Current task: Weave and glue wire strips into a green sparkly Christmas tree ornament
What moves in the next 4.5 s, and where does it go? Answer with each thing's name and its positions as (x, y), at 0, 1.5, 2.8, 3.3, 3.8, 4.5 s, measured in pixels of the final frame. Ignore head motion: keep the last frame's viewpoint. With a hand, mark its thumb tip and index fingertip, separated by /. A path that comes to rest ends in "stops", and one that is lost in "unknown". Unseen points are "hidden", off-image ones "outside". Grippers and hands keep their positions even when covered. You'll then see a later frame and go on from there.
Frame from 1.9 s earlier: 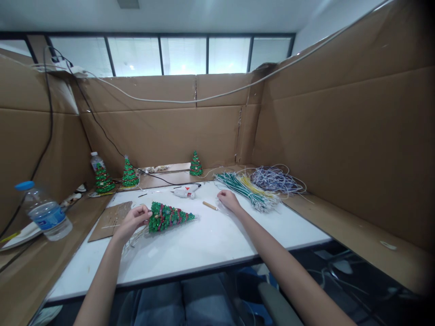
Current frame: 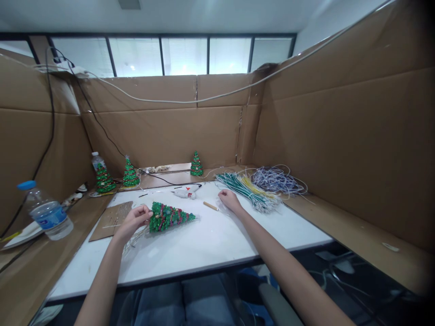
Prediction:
green sparkly Christmas tree ornament with trailing wires: (167, 217) (168, 217) (168, 216) (168, 214) (167, 212) (165, 208)
left hand: (154, 213)/(146, 216) (154, 212)/(146, 216) (155, 213)/(150, 214) (151, 209)/(147, 205) (151, 211)/(147, 205) (148, 208)/(144, 203)
right hand: (217, 192)/(218, 192) (202, 221)/(195, 215) (204, 221)/(197, 215) (203, 220)/(198, 215) (202, 216)/(197, 211) (195, 201)/(198, 200)

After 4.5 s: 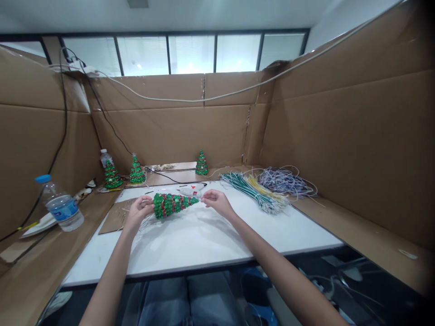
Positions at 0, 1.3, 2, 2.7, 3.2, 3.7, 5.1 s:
green sparkly Christmas tree ornament with trailing wires: (171, 205) (164, 193) (161, 168) (169, 192) (169, 197) (166, 196) (163, 199)
left hand: (155, 204)/(150, 200) (152, 205)/(151, 201) (159, 192)/(172, 191) (176, 216)/(181, 213) (176, 222)/(178, 217) (175, 223)/(174, 219) (170, 213)/(170, 209)
right hand: (201, 199)/(204, 198) (162, 160)/(164, 157) (157, 124)/(159, 121) (164, 158)/(167, 157) (163, 166)/(167, 165) (159, 170)/(163, 170) (156, 181)/(159, 182)

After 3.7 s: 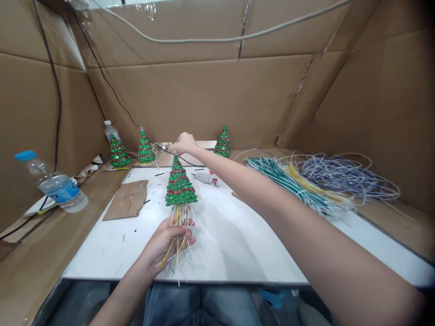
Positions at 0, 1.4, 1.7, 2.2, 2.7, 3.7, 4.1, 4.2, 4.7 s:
left hand: (192, 227)/(190, 218) (186, 211)/(184, 203) (186, 212)/(184, 202) (185, 217)/(185, 206) (186, 220)/(186, 214) (180, 218)/(177, 209) stops
right hand: (171, 150)/(176, 150) (167, 163)/(170, 164) (175, 158)/(175, 160) (181, 200)/(186, 208) (175, 211)/(178, 215) (177, 213)/(182, 215) stops

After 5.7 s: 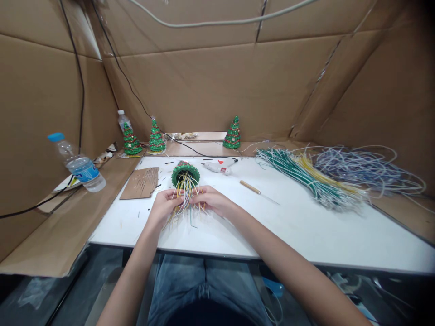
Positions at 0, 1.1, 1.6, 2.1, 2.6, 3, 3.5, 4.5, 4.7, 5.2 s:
left hand: (190, 199)/(186, 193) (180, 188)/(182, 190) (186, 193)/(187, 193) (185, 194)/(186, 193) (177, 191)/(178, 189) (181, 192)/(180, 195) (182, 181)/(182, 185) (185, 183)/(183, 189) stops
right hand: (190, 203)/(190, 198) (190, 200)/(191, 198) (185, 188)/(187, 196) (181, 194)/(184, 198) (184, 196)/(186, 197) (182, 196)/(186, 198) (185, 195)/(187, 196) (184, 190)/(186, 196) (185, 182)/(185, 191) (183, 182)/(183, 190)

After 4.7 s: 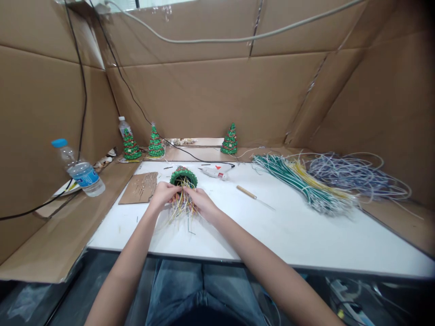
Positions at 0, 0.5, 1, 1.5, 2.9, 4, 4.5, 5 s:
left hand: (182, 188)/(180, 195) (181, 190)/(179, 196) (184, 190)/(178, 194) (185, 190)/(180, 195) (184, 197)/(182, 198) (183, 197)/(180, 201) (183, 195)/(180, 199) (187, 191)/(179, 198)

